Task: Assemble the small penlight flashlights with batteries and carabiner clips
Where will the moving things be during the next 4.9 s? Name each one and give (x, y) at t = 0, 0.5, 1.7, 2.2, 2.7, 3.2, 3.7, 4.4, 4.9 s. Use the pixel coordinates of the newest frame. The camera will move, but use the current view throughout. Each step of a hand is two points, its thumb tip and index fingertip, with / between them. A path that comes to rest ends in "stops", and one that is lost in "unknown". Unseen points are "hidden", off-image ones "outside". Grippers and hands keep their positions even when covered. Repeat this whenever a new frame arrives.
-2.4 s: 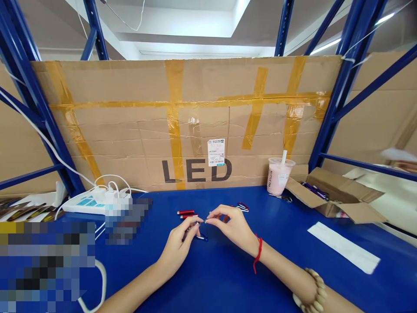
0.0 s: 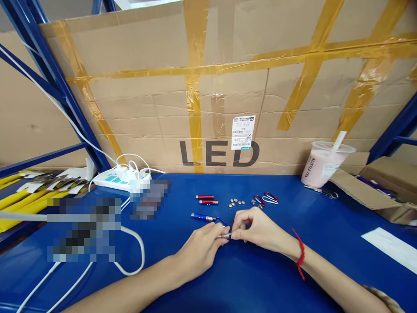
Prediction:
silver penlight body: (223, 236) (220, 230) (220, 230) (221, 227) (219, 223) (223, 227) (223, 233) (222, 225) (222, 224)
small silver end cap: (229, 236) (228, 229) (228, 228) (227, 224) (225, 221) (229, 227) (229, 233) (228, 225) (228, 224)
left hand: (223, 235)/(222, 244) (223, 231)/(226, 233) (225, 231)/(230, 230) (223, 227)/(230, 227) (222, 222)/(225, 229) (224, 228)/(226, 237) (225, 235)/(227, 242) (223, 225)/(229, 227) (222, 226)/(227, 230)
right hand: (227, 238)/(233, 236) (226, 231)/(230, 233) (227, 227)/(237, 245) (226, 226)/(235, 239) (230, 224)/(226, 218) (231, 226)/(230, 229) (227, 231)/(232, 233) (230, 224)/(230, 222) (231, 223)/(231, 225)

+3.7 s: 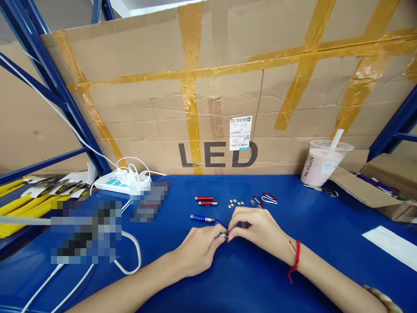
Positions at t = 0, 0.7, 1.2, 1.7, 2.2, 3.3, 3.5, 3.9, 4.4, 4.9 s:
silver penlight body: (222, 235) (220, 227) (220, 225) (221, 228) (223, 235) (221, 229) (220, 230) (218, 225) (216, 223) (213, 219)
small silver end cap: (227, 235) (226, 226) (225, 225) (226, 228) (229, 236) hidden hidden (226, 223) (222, 219) (220, 213)
left hand: (223, 236)/(225, 243) (220, 227)/(227, 228) (219, 227)/(225, 231) (219, 229)/(226, 231) (222, 236)/(226, 239) (223, 232)/(229, 230) (224, 232)/(229, 231) (222, 226)/(226, 225) (222, 221)/(227, 218) (221, 216)/(224, 224)
right hand: (224, 233)/(230, 234) (228, 225)/(228, 223) (228, 224)/(229, 226) (227, 226)/(230, 227) (228, 233)/(233, 239) (227, 226)/(235, 238) (227, 226)/(235, 238) (230, 221)/(236, 221) (276, 205)/(267, 199) (272, 203)/(270, 204)

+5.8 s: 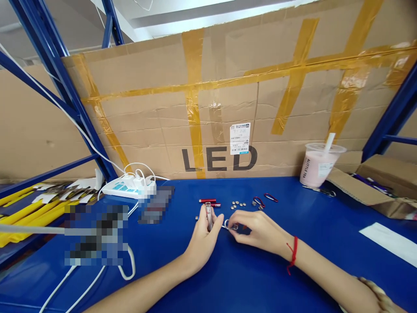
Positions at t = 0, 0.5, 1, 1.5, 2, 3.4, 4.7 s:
silver penlight body: (209, 217) (212, 218) (213, 220) (215, 222) (217, 223) (222, 225) (209, 228)
small silver end cap: (208, 206) (211, 207) (214, 211) (216, 213) (219, 215) (227, 220) (217, 228)
silver carabiner clip: (228, 225) (229, 229) (227, 226) (228, 227) (229, 233) (231, 212) (227, 232)
left hand: (221, 212)/(216, 219) (225, 219)/(219, 221) (225, 220)/(222, 223) (224, 221)/(220, 227) (223, 222)/(220, 228) (228, 225)/(229, 225) (214, 232)/(211, 227)
right hand: (234, 228)/(230, 229) (232, 229)/(227, 229) (230, 221)/(226, 223) (229, 232)/(221, 226) (229, 237)/(226, 235) (235, 218)/(227, 210) (231, 234)/(222, 229)

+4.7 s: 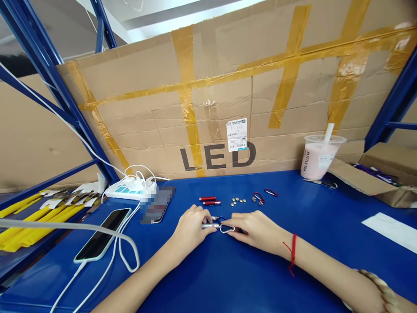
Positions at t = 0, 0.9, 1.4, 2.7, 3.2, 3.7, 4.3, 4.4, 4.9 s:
left hand: (214, 229)/(211, 224) (221, 235)/(233, 234) (214, 222)/(224, 226) (217, 219)/(222, 221) (216, 217)/(221, 218) (202, 203)/(206, 205) (203, 203)/(207, 201) (204, 205)/(209, 201) (210, 212)/(214, 210)
right hand: (230, 230)/(221, 226) (230, 222)/(225, 223) (231, 219)/(224, 218) (246, 216)/(230, 222) (237, 216)/(229, 218) (233, 219)/(227, 220) (243, 204)/(235, 203) stops

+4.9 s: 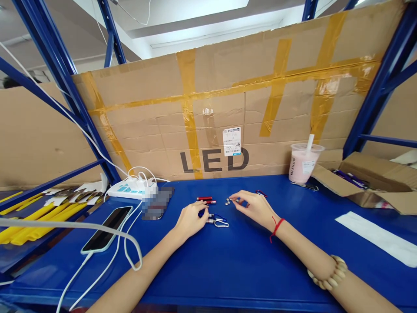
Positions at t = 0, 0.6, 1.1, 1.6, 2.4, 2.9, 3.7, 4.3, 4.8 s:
red penlight body: (208, 203) (208, 203) (208, 203) (206, 205) (205, 206) (216, 204) (221, 209) (232, 212) (232, 211)
left hand: (206, 209)/(210, 208) (206, 208)/(210, 206) (207, 206)/(207, 207) (202, 205)/(203, 206) (201, 207)/(201, 207) (209, 207)/(209, 206) (215, 211)/(216, 212) (213, 218)/(212, 214) (215, 217)/(212, 207)
right hand: (236, 201)/(230, 200) (235, 203)/(230, 202) (235, 203)/(229, 203) (234, 206)/(227, 206) (234, 205)/(228, 205) (229, 211)/(224, 198) stops

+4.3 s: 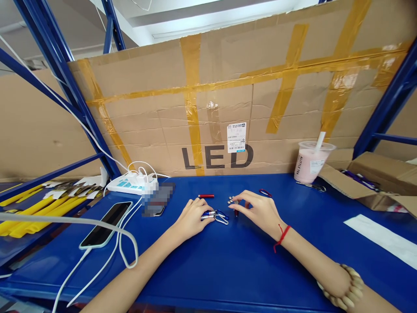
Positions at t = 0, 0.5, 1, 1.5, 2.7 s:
left hand: (215, 217)/(214, 212) (217, 216)/(215, 206) (214, 211)/(215, 202) (214, 211)/(216, 204) (207, 202)/(210, 202)
right hand: (231, 204)/(234, 203) (231, 207)/(235, 204) (231, 206)/(231, 199) (232, 209)/(231, 202) (242, 215)/(237, 211)

